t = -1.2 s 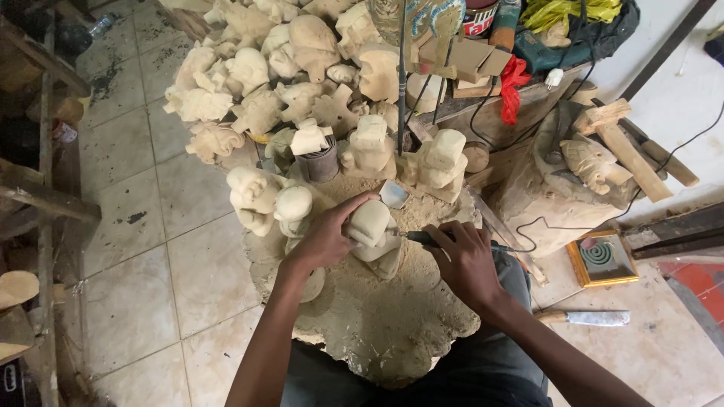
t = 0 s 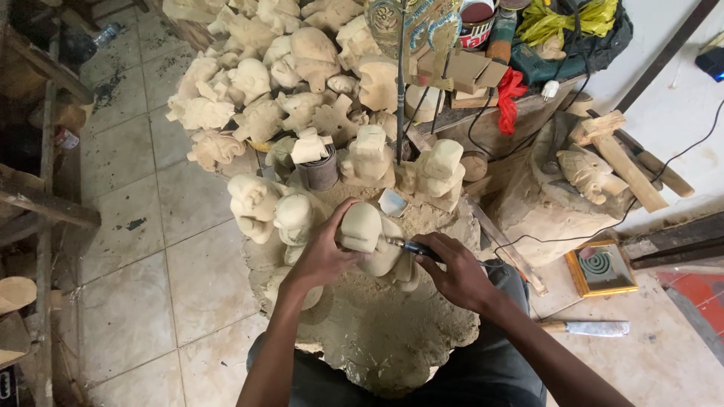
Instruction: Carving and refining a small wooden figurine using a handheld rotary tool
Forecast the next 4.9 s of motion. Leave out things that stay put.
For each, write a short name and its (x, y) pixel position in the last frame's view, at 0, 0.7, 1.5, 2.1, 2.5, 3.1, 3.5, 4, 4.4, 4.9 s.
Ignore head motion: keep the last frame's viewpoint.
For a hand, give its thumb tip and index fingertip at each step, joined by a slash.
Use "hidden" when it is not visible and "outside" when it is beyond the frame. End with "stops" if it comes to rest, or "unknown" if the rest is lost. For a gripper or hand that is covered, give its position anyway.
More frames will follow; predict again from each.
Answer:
pale wooden figurine: (368, 237) (360, 229) (358, 228) (357, 229) stops
black handheld rotary tool: (421, 249) (411, 238) (409, 241) (408, 245) (408, 244) (406, 241) (406, 247) stops
left hand: (372, 259)/(359, 201) (371, 248)/(350, 192) (365, 248)/(344, 192) (368, 247)/(346, 192) (366, 248)/(344, 193) (365, 252)/(341, 194) (364, 252)/(341, 194) (365, 255)/(342, 198) (361, 250)/(341, 196) (359, 250)/(336, 196)
right hand: (418, 255)/(407, 238) (409, 243)/(404, 229) (409, 249)/(405, 233) (407, 252)/(405, 236) (409, 251)/(405, 237) (410, 248)/(402, 235) (407, 254)/(402, 238) stops

